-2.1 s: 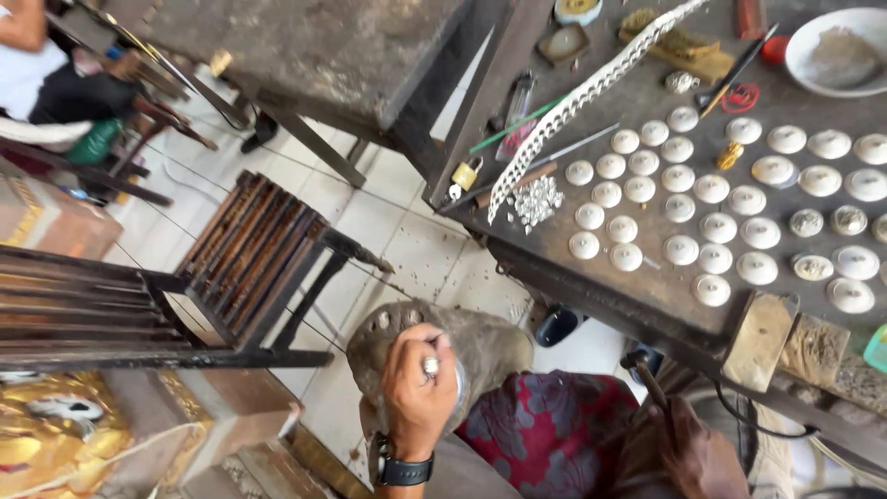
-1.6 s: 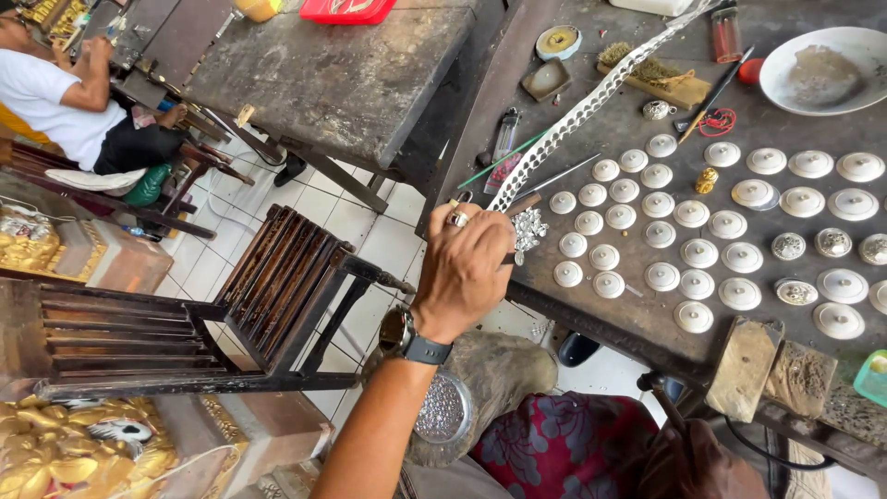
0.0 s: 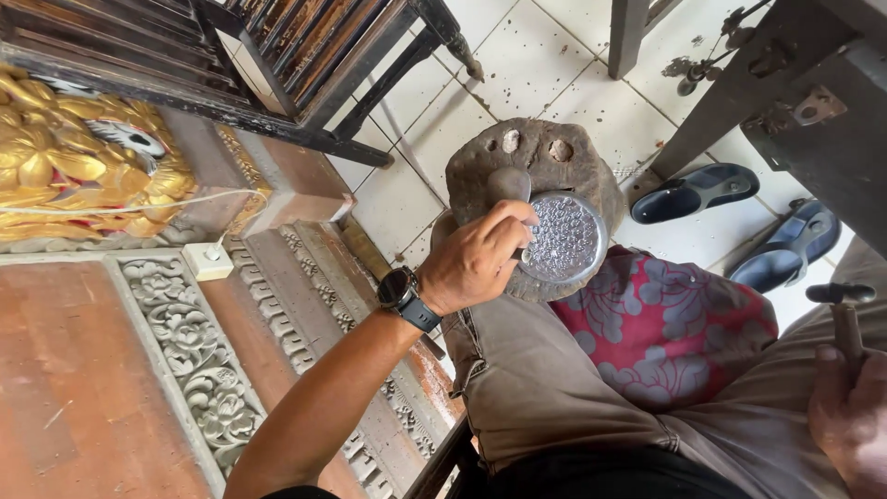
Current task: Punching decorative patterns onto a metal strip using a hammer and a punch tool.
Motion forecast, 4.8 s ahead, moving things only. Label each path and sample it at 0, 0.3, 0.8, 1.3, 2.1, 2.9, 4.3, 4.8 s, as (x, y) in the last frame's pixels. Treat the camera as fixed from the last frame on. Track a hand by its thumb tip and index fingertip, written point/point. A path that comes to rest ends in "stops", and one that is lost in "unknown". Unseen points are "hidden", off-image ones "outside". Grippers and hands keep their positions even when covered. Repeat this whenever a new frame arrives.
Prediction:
small hammer with wooden handle: hidden (844, 325) (844, 328) (846, 328) (847, 331) (840, 342) (793, 345) outside
steel punch tool: (521, 254) (527, 257) (556, 248) hidden hidden (518, 274) (502, 281) (532, 326)
left hand: (509, 242)/(523, 242) (518, 233)/(524, 247) (514, 238)/(549, 236) (536, 244)/(529, 257) (540, 242)/(559, 251) (568, 294)/(514, 264) (544, 291)/(494, 275) (557, 296)/(536, 302)

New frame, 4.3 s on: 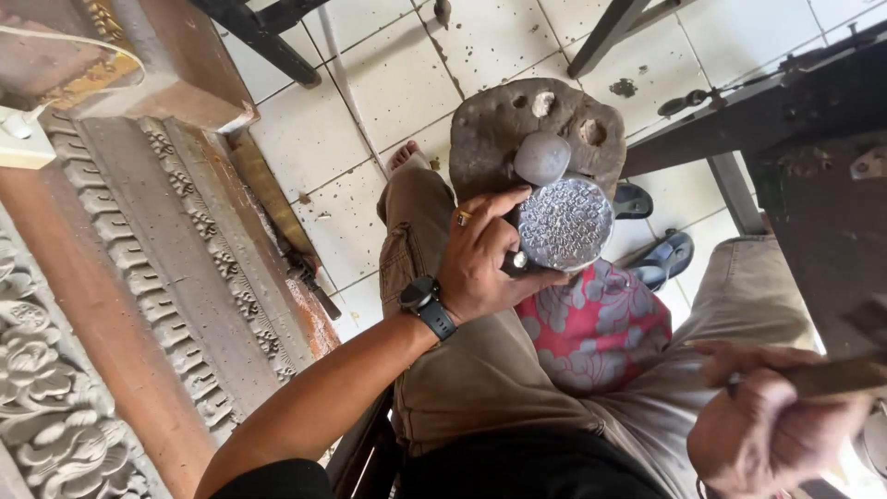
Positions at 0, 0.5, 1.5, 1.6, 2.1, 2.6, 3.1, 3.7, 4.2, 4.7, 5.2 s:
small hammer with wooden handle: (838, 378) (761, 375) (771, 359) (775, 359) (753, 358) (744, 346) (730, 342) (742, 347) (751, 346) (757, 348) (763, 347)
steel punch tool: (518, 259) (540, 314) outside outside outside (564, 247) (578, 249) (636, 261) (764, 365) outside outside
left hand: (567, 279)/(511, 251) (575, 286)/(550, 289) outside outside outside (568, 224)/(574, 240) (588, 218)/(583, 229) (683, 268)/(664, 292) (835, 388)/(789, 409) outside outside
right hand: (777, 364)/(749, 370) (741, 384)/(744, 405) (758, 380)/(755, 395) (761, 381)/(757, 396) (738, 379)/(739, 390) (723, 364)/(728, 356) (712, 357)/(725, 381) (726, 361)/(736, 387) (737, 365)/(742, 387) (743, 367)/(745, 387) (747, 372)/(750, 389)

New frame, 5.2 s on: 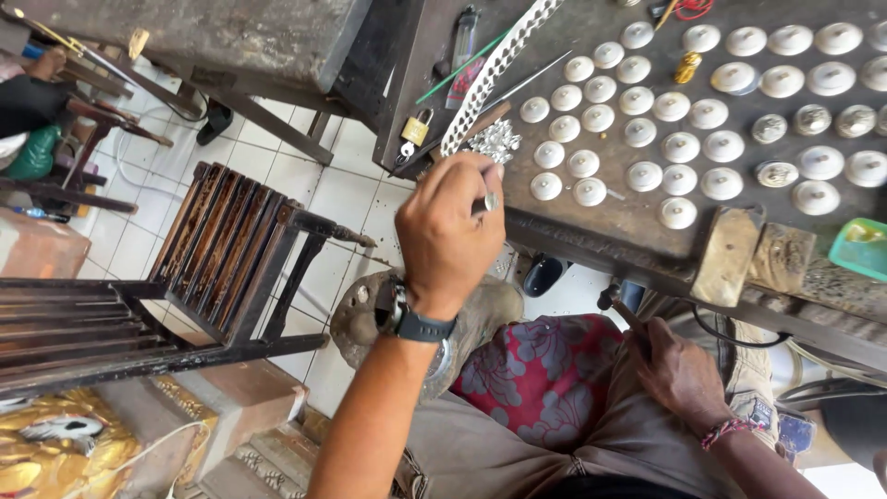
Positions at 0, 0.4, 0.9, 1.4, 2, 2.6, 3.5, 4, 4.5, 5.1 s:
small hammer with wooden handle: (625, 315) (627, 316) (625, 314) (628, 313) (624, 310) (626, 311) (628, 312) (629, 313) (636, 321) (567, 380)
steel punch tool: (484, 204) (489, 153) (467, 149) (409, 152) (373, 173) (411, 133) (404, 116) (365, 110) (270, 341) (395, 478)
perforated silver metal strip: (496, 67) (496, 67) (496, 67) (496, 67) (496, 67) (516, 30) (533, 1) outside (292, 145) (321, 328)
left hand: (492, 171)/(486, 192) (471, 147)/(488, 147) (468, 139)/(476, 136) (431, 118)/(412, 150) (406, 144)/(416, 162) (445, 132)/(438, 161) (452, 85)/(457, 105) (421, 62)/(426, 81) (306, 274)/(315, 263) (410, 431)/(406, 424)
right hand: (631, 341)/(651, 350) (631, 341)/(652, 346) (630, 341)/(652, 347) (630, 335)/(652, 347) (631, 334)/(651, 347) (631, 334)/(651, 347) (632, 334)/(651, 347) (633, 335)/(652, 347) (641, 349)/(648, 347) (533, 388)/(536, 424)

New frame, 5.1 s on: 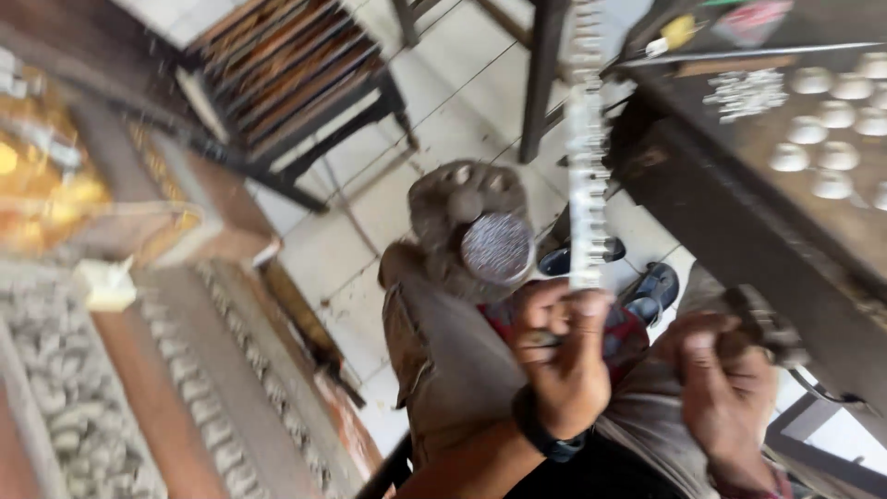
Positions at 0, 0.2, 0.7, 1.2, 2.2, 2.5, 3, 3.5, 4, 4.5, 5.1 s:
small hammer with wooden handle: (748, 333) (751, 324) (662, 277) (703, 330) (792, 353) (790, 341) (784, 313) (877, 265) (856, 219) (682, 326) (668, 350)
steel punch tool: (545, 338) (562, 350) (561, 334) (503, 279) (532, 287) (541, 295) (559, 323) (640, 374) (651, 328) (541, 261) (472, 223)
perforated silver metal strip: (588, 152) (584, 191) (574, 194) (576, 217) (565, 244) (587, 262) (643, 272) (752, 235) (742, 190) (589, 205) (542, 233)
left hand: (594, 302)/(581, 295) (609, 323)/(594, 311) (608, 326)/(586, 307) (532, 258)/(550, 226) (585, 254)/(573, 264) (587, 259)/(564, 285) (604, 287)/(599, 290) (703, 364)/(679, 366) (717, 313)/(706, 296) (604, 236)/(596, 223) (525, 194)/(519, 183)
right hand: (698, 326)/(672, 360) (704, 323)/(701, 373) (615, 295)/(643, 323) (643, 351)/(638, 334) (765, 372)/(711, 346) (783, 367)/(725, 344) (692, 298)/(709, 288) (773, 235)/(778, 242) (750, 213)/(754, 203) (622, 346)/(631, 342) (608, 373)/(597, 355)

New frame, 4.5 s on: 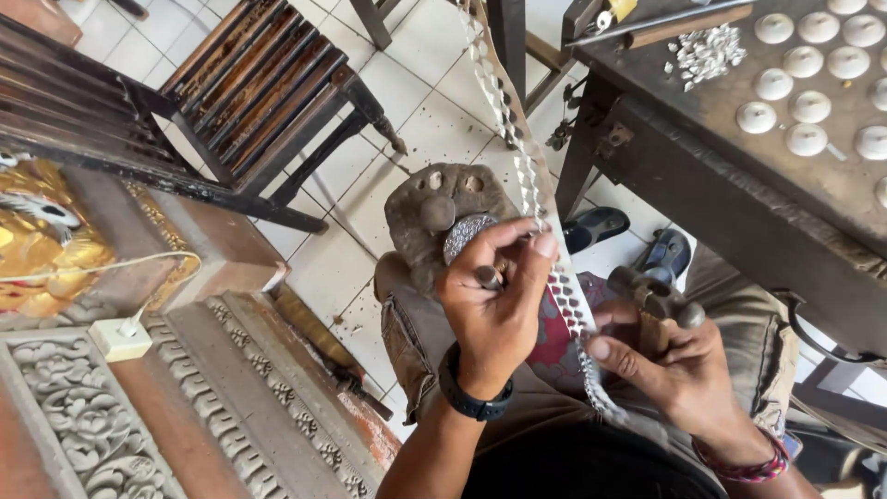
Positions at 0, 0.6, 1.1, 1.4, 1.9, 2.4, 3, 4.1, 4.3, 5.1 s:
small hammer with wooden handle: (654, 319) (645, 344) (674, 298) (654, 247) (660, 227) (647, 262) (628, 255) (550, 218) (577, 206) (610, 253)
steel punch tool: (489, 277) (419, 246) (461, 268) (543, 316) (531, 301) (451, 240) (427, 261) (462, 292) (480, 281) (433, 247)
perforated silver metal strip: (538, 208) (495, 243) (486, 194) (565, 238) (583, 240) (560, 269) (540, 256) (497, 193) (528, 189) (551, 219)
left hand: (547, 245)/(541, 229) (466, 208)/(462, 196) (506, 236)/(502, 233) (578, 282)/(571, 273) (584, 286)/(572, 266) (512, 208)/(513, 208) (470, 218)/(469, 243) (482, 264)/(474, 272) (516, 265)/(497, 266) (464, 242)/(451, 239)
right hand: (596, 347)/(605, 342) (587, 375)/(576, 357) (636, 306)/(616, 320) (600, 270)/(595, 255) (601, 251)/(601, 245) (598, 287)/(591, 283) (597, 268)/(589, 249) (521, 247)/(524, 235) (546, 233)/(550, 223) (585, 274)/(591, 293)

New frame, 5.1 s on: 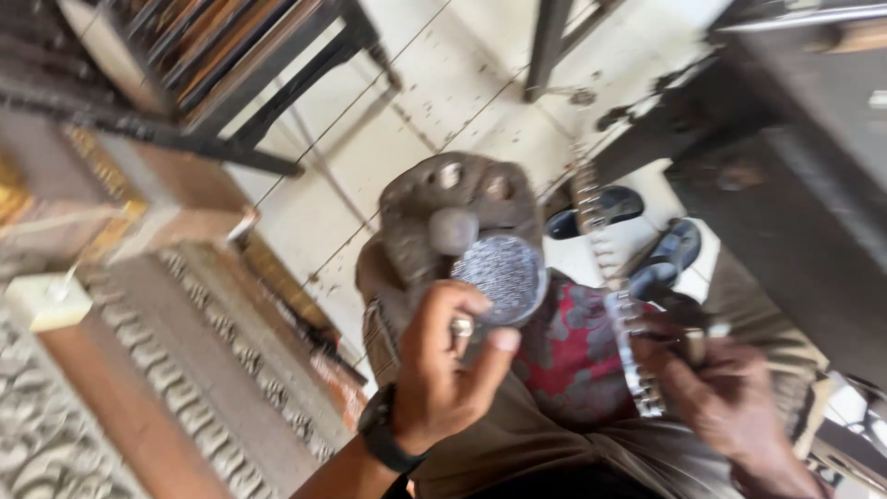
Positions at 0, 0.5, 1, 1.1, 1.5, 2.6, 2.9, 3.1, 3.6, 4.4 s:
small hammer with wooden handle: (685, 330) (672, 431) (695, 472) (710, 479) (711, 467) (728, 427) (717, 425) (723, 423) (713, 423) (703, 397)
steel punch tool: (460, 330) (785, 317) outside outside hidden hidden hidden hidden hidden hidden
perforated silver metal strip: (607, 263) (616, 382) (632, 383) (647, 387) (651, 386) (635, 314) (633, 331) (642, 341) (626, 314) (616, 291)
round dimpled metal block: (499, 280) (499, 280) (499, 280) (499, 280) (499, 280) (505, 287) (497, 300) (494, 304) (494, 306) (491, 299)
left hand: (508, 333)/(486, 317) (809, 345)/(760, 332) outside outside outside (515, 352)/(539, 253) (523, 346)/(516, 265) (520, 358)/(498, 274) (519, 361)/(462, 276) (483, 314)/(478, 293)
right hand: (645, 349)/(650, 377) (648, 444)/(643, 444) (677, 483)/outside (690, 491)/outside (695, 478)/(699, 492) (686, 435)/(685, 411) (677, 439)/(672, 409) (680, 438)/(677, 405) (666, 427)/(672, 412) (660, 408)/(661, 392)

